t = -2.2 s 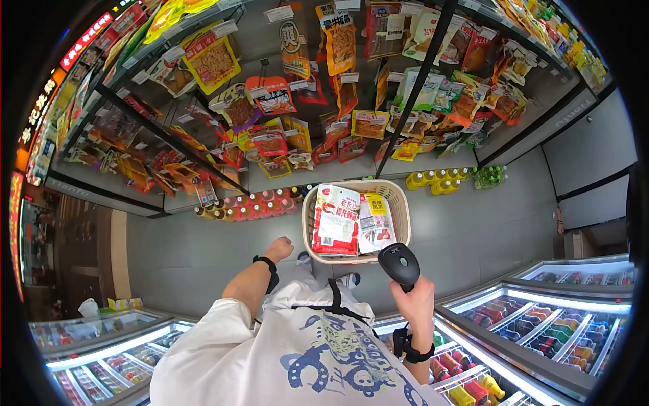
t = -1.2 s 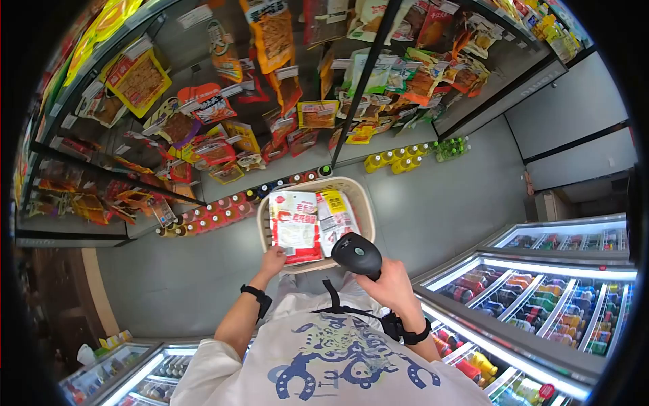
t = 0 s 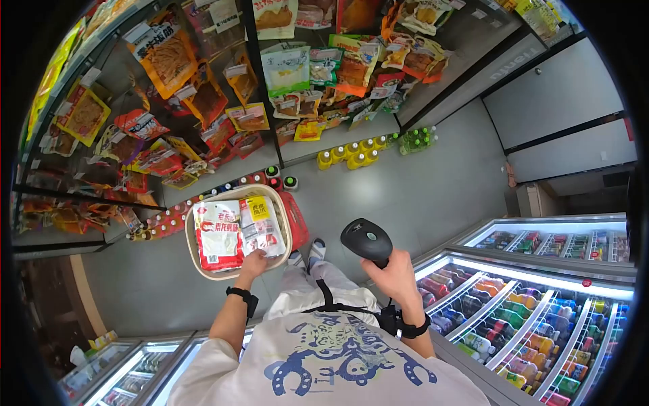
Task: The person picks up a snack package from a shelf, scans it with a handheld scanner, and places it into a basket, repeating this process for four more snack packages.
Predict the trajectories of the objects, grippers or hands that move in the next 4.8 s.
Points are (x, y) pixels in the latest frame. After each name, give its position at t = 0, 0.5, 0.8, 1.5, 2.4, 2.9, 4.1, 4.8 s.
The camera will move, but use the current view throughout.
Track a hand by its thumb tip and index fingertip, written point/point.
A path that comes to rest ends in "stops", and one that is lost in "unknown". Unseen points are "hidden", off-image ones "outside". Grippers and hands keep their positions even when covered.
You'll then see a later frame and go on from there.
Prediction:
black handheld barcode scanner: (367, 242) (406, 209) (458, 179) (475, 153) (448, 198) (434, 204) (433, 199) (446, 193)
white and gold konjac snack pouch: hidden hidden hidden hidden (365, 114) (366, 118) (370, 119) (413, 134)
left hand: (266, 257)/(262, 253) (275, 246)/(272, 242) (299, 243)/(294, 240) (347, 190)/(343, 190) (360, 155)/(355, 146) (356, 124)/(345, 121) (362, 127)/(358, 127) (397, 143)/(397, 143)
right hand: (365, 262)/(372, 253) (409, 226)/(410, 220) (459, 192)/(458, 190) (476, 162)/(476, 166) (448, 200)/(446, 199) (434, 204)/(431, 206) (432, 199)/(431, 202) (446, 195)/(444, 195)

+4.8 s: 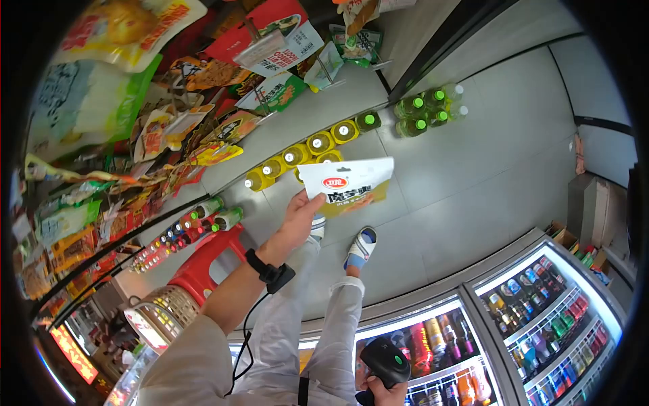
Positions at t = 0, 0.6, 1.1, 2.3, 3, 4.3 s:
black handheld barcode scanner: (385, 361) outside outside outside outside outside
white and gold konjac snack pouch: (347, 185) (358, 369) outside outside outside outside
left hand: (321, 194)/(327, 187) (292, 317)/(327, 295) outside outside stops
right hand: (370, 380)/(371, 373) outside outside outside outside outside

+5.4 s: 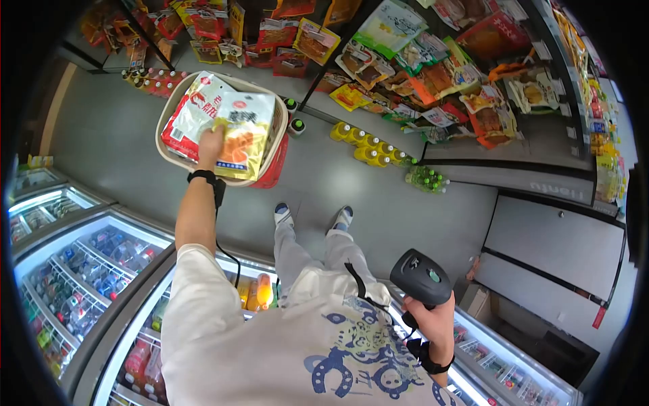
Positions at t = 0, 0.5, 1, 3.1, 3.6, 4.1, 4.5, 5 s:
black handheld barcode scanner: (421, 279) (426, 259) (461, 259) hidden hidden hidden (405, 250) (430, 269)
gold snack pouch with black label and red corner: hidden hidden hidden (362, 96) (369, 114) (376, 135) (382, 154) (421, 206)
left hand: (222, 128)/(216, 132) (227, 139)/(216, 129) (326, 163)/(322, 153) unknown
right hand: (409, 300)/(409, 292) (418, 281)/(418, 272) (460, 273)/(458, 269) unknown

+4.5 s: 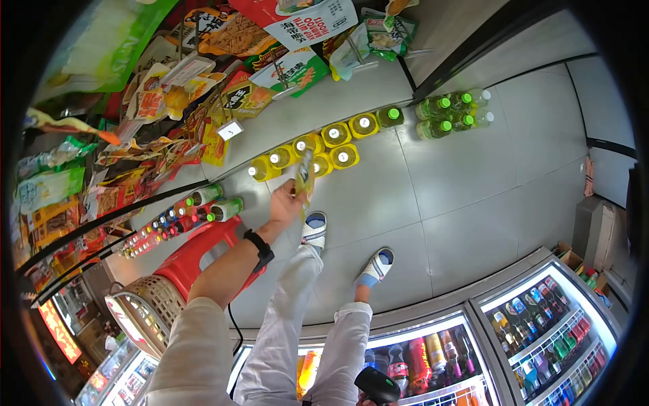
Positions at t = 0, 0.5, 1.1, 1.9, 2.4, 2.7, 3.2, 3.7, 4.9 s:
black handheld barcode scanner: (377, 386) outside hidden hidden hidden hidden hidden hidden hidden
gold snack pouch with black label and red corner: (305, 178) (377, 311) hidden hidden hidden hidden hidden hidden hidden
left hand: (300, 189)/(297, 188) (341, 330)/(338, 322) outside unknown
right hand: (363, 401)/(362, 399) outside unknown

